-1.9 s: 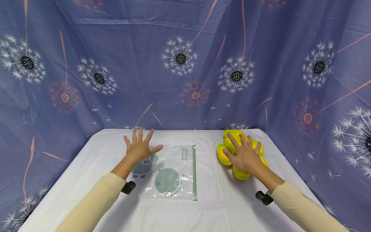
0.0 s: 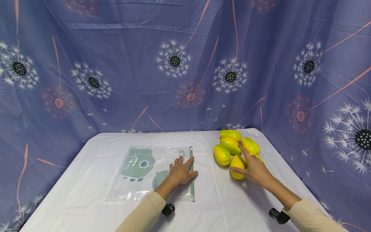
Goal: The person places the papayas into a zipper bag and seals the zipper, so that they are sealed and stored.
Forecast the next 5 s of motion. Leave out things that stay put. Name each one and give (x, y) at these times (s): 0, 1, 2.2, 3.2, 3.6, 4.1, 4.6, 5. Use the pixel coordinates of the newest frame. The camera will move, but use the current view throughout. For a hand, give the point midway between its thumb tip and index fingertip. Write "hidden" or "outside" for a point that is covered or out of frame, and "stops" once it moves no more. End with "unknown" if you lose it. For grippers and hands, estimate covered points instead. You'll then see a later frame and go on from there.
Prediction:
clear zipper bag with green print: (152, 174) (152, 173) (152, 172) (152, 168) stops
yellow-green papaya: (237, 168) (238, 167) (240, 158) (218, 141) (204, 140) (194, 143) (190, 146) (187, 147)
left hand: (195, 166) (192, 167) (186, 162) (180, 154) (179, 151) (176, 149) (174, 148) (172, 147)
right hand: (236, 158) (239, 166) (245, 155) (223, 138) (209, 137) (198, 139) (194, 142) (190, 143)

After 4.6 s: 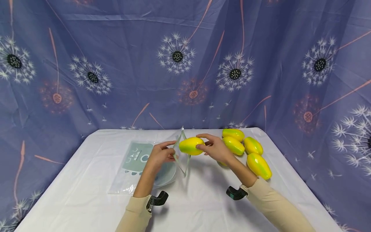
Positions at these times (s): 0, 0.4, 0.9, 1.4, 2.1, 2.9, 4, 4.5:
yellow-green papaya: (192, 146) (189, 147) (185, 145) (182, 145) (180, 147) (176, 149) (177, 152) (177, 152)
right hand: (196, 142) (192, 142) (188, 141) (185, 144) (183, 146) (180, 149) (219, 144) (228, 148)

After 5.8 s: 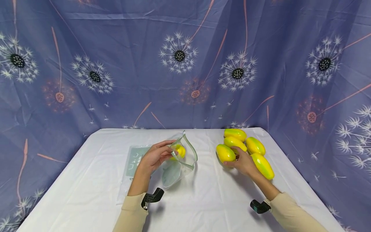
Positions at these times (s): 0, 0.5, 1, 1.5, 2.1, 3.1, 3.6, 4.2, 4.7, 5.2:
yellow-green papaya: (226, 154) (225, 154) (224, 150) (216, 144) (203, 146) (193, 155) (190, 159) (181, 166) (177, 169) (176, 170)
right hand: (229, 156) (228, 156) (226, 152) (218, 146) (207, 147) (197, 153) (193, 157) (187, 162) stops

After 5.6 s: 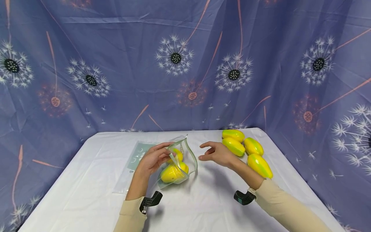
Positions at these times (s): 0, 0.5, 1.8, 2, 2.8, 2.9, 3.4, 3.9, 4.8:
yellow-green papaya: (260, 167) (260, 167) (260, 167) (260, 167) (259, 167) (258, 166) (248, 160) (231, 154) (201, 149)
right hand: (200, 154) (225, 151) (262, 160) (263, 164) (263, 166) (262, 166) (252, 160) (235, 155) (204, 150)

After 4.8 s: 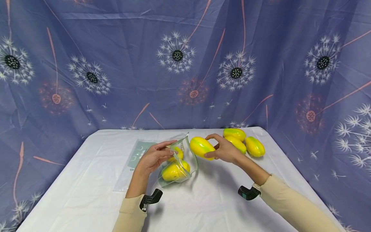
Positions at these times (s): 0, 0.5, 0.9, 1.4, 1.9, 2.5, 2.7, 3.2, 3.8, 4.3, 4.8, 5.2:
yellow-green papaya: (203, 148) (199, 153) (200, 155) (197, 159) (192, 162) (185, 166) (182, 168) (178, 170) stops
right hand: (205, 149) (202, 153) (202, 153) (201, 156) (197, 158) (192, 163) (190, 165) (187, 167) (186, 167) (202, 152) (223, 141) (234, 138)

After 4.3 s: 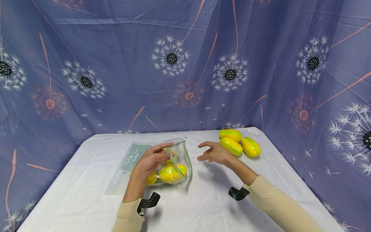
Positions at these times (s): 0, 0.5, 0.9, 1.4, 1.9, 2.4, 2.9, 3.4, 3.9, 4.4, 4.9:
yellow-green papaya: (231, 146) (231, 146) (231, 146) (229, 146) (229, 147) (228, 147) (225, 144) (218, 143) (206, 147) (194, 154) (187, 158)
right hand: (198, 154) (219, 142) (230, 138) (233, 141) (232, 145) (232, 146) (228, 143) (220, 141) (208, 146) (196, 153) (188, 157)

